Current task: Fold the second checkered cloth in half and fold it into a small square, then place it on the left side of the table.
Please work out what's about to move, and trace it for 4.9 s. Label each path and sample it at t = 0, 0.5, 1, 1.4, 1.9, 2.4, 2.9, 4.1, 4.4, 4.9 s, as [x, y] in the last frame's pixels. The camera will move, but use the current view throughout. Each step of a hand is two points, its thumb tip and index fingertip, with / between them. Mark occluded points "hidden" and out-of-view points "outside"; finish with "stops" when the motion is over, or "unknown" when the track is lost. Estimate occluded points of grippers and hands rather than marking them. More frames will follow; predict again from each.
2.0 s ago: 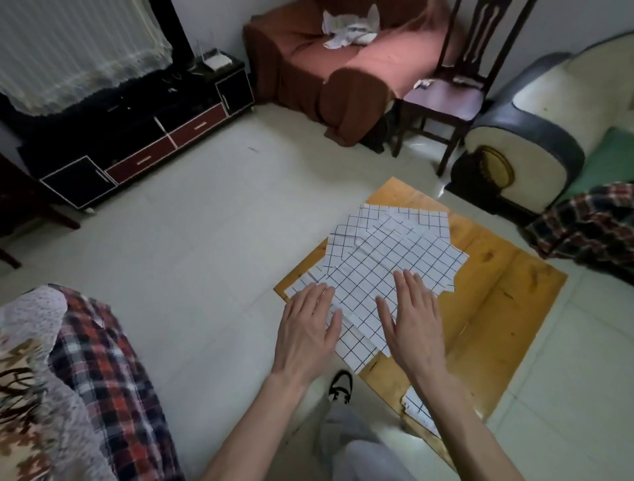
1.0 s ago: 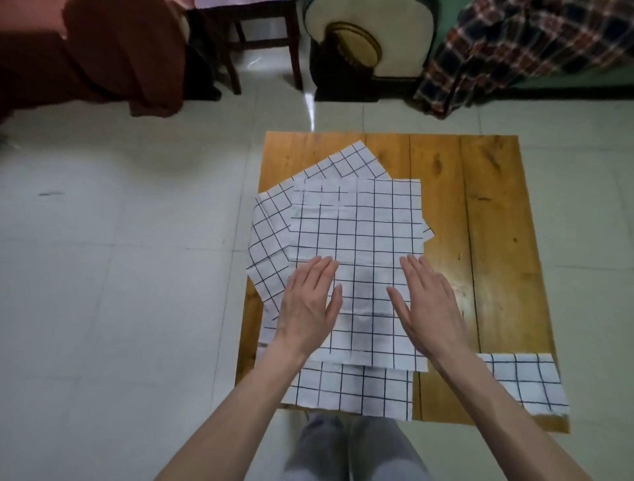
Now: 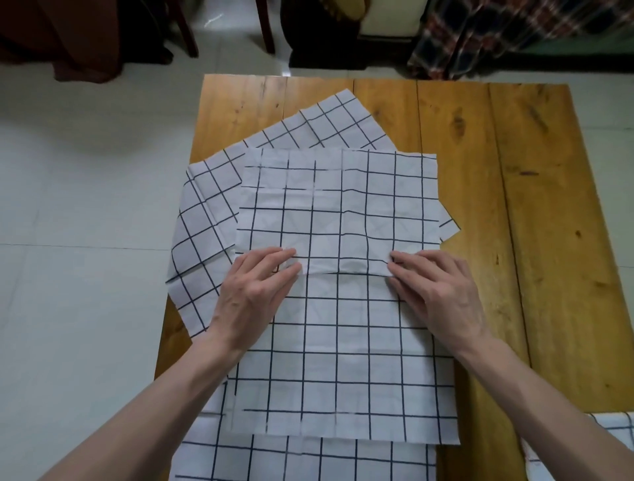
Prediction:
white checkered cloth: [342, 286] [344, 284] [357, 273] [379, 210] [371, 235] [368, 272] [363, 293] stops
left hand: [291, 274]/[295, 264] [289, 269]/[287, 269] [299, 260]/[294, 257] [286, 173]/[295, 161] [265, 286]/[299, 275] [254, 351]/[290, 321] [271, 374]/[285, 350] [295, 411]/[282, 358] [292, 407]/[281, 356] [290, 402]/[280, 354]
right hand: [394, 275]/[392, 263] [404, 274]/[406, 272] [442, 261]/[436, 247] [487, 184]/[485, 173] [487, 328]/[478, 287] [475, 365]/[467, 326] [462, 388]/[460, 351] [409, 413]/[428, 360] [423, 409]/[449, 359] [429, 401]/[447, 355]

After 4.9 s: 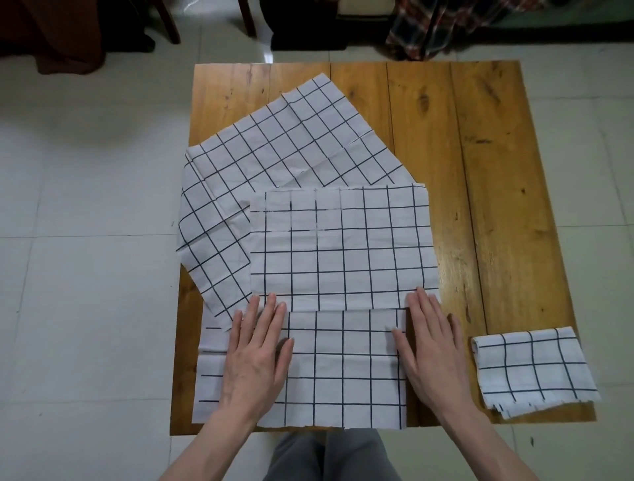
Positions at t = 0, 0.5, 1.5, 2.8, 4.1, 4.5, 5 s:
white checkered cloth: [342, 248] [342, 249] [341, 249] [296, 236] [302, 250] [331, 245] [333, 262]
left hand: [288, 338]/[278, 303] [345, 315]/[339, 283] [344, 318]/[339, 282] [266, 310]/[258, 282] [303, 319]/[298, 290] [305, 311]/[301, 283] [321, 322]/[317, 287]
right hand: [399, 328]/[414, 294] [420, 293]/[441, 281] [423, 295]/[430, 295] [272, 290]/[275, 288] [329, 198]/[333, 203] [384, 243]/[391, 240] [383, 284]/[399, 265]

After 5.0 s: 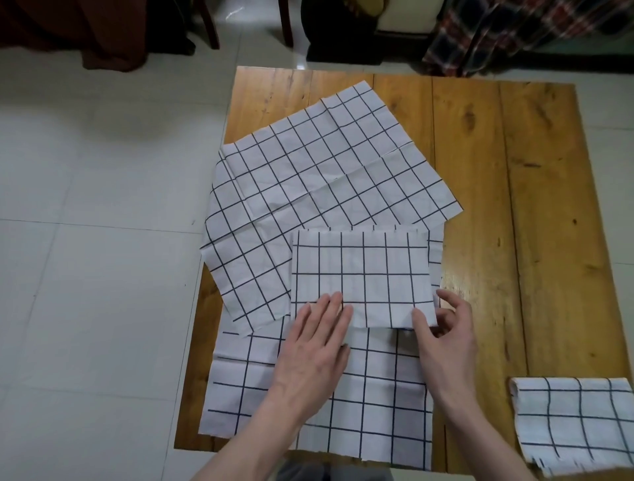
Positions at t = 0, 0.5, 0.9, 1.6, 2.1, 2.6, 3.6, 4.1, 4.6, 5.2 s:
white checkered cloth: [363, 278] [360, 273] [362, 273] [362, 273] [362, 273] [363, 271] [331, 266] [327, 266] [329, 273] [355, 263]
left hand: [345, 342]/[344, 303] [333, 361]/[329, 322] [323, 361]/[316, 320] [322, 362]/[315, 320] [337, 351]/[323, 312] [356, 332]/[358, 299] [311, 331]/[301, 299] [302, 338]/[302, 306] [299, 336]/[300, 309] [325, 330]/[323, 297]
right hand: [418, 308]/[437, 289] [343, 375]/[350, 325] [345, 367]/[359, 322] [387, 350]/[418, 317] [401, 338]/[422, 309] [408, 300]/[432, 290] [330, 318]/[324, 285] [305, 319]/[306, 289] [348, 246]/[362, 230] [372, 283]/[372, 285]

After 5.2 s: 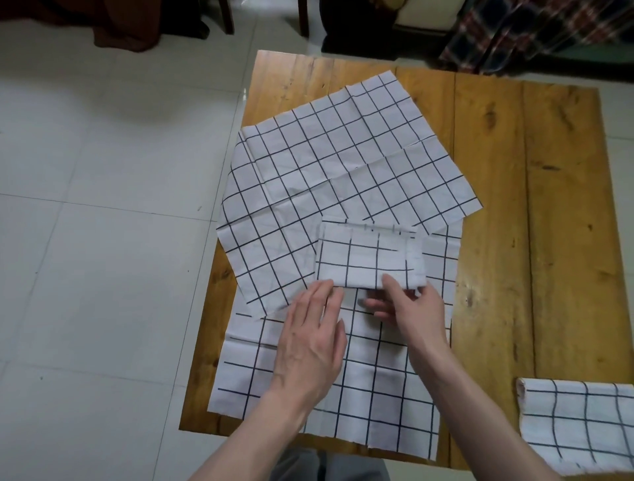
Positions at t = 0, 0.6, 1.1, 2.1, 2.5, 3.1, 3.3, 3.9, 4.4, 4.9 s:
white checkered cloth: [369, 256] [369, 256] [367, 256] [370, 256] [373, 256] [381, 249] [392, 245] [455, 238] hidden hidden
left hand: [336, 321]/[335, 288] [341, 329]/[339, 287] [340, 321]/[335, 284] [338, 260]/[308, 242] [331, 254]/[325, 246] [348, 247]/[352, 230] [354, 236]/[360, 221] [359, 145]/[356, 194] unknown
right hand: [386, 277]/[385, 280] [350, 327]/[358, 286] [356, 327]/[371, 284] [396, 276]/[409, 278] [394, 274]/[404, 268] [399, 252]/[435, 225] [420, 237]/[423, 233] [531, 217]/[506, 215] unknown

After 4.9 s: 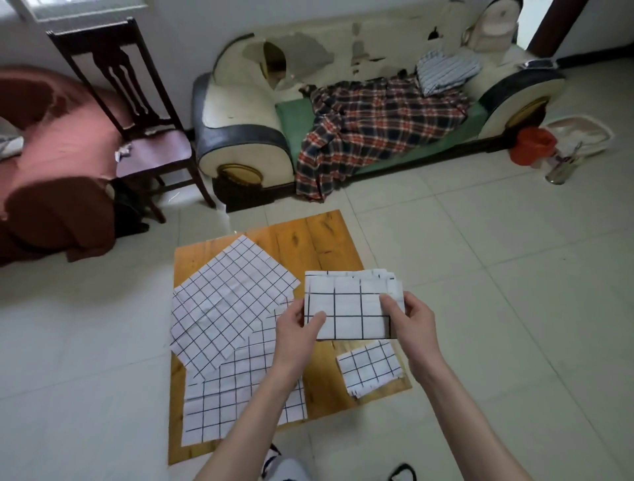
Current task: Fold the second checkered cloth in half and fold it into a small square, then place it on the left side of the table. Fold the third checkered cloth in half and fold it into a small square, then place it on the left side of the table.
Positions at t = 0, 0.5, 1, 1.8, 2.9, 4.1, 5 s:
white checkered cloth: [353, 305] [421, 282] [399, 227] [330, 214] [350, 300] [348, 308] [346, 308]
left hand: [321, 314]/[322, 298] [394, 282]/[384, 277] [376, 225]/[368, 219] [321, 226]/[311, 217] [357, 315]/[347, 320] [348, 321]/[341, 332] [410, 332]/[388, 367]
right hand: [384, 296]/[380, 294] [462, 286]/[457, 280] [424, 209]/[420, 195] [327, 193]/[331, 193] [344, 284]/[346, 283] [338, 292]/[328, 291] [378, 290]/[333, 293]

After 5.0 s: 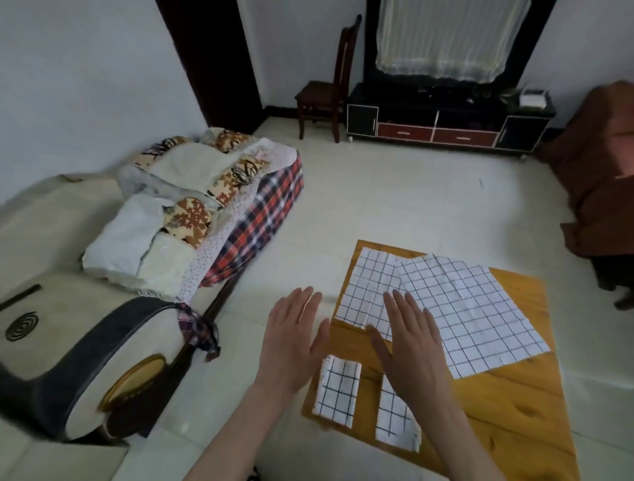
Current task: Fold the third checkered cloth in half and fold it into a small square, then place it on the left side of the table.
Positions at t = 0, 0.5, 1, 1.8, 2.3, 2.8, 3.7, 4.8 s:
left hand: [325, 317]/[316, 297] [241, 255]/[245, 238] [246, 204]/[256, 195] [320, 127]/[325, 124] [369, 101]/[379, 102] [428, 114]/[441, 115] [511, 169]/[526, 177] [476, 281]/[481, 294]
right hand: [371, 326]/[389, 294] [280, 270]/[309, 254] [276, 219]/[306, 211] [340, 143]/[360, 141] [381, 118]/[402, 121] [428, 132]/[446, 144] [487, 180]/[490, 200] [450, 288]/[452, 304]

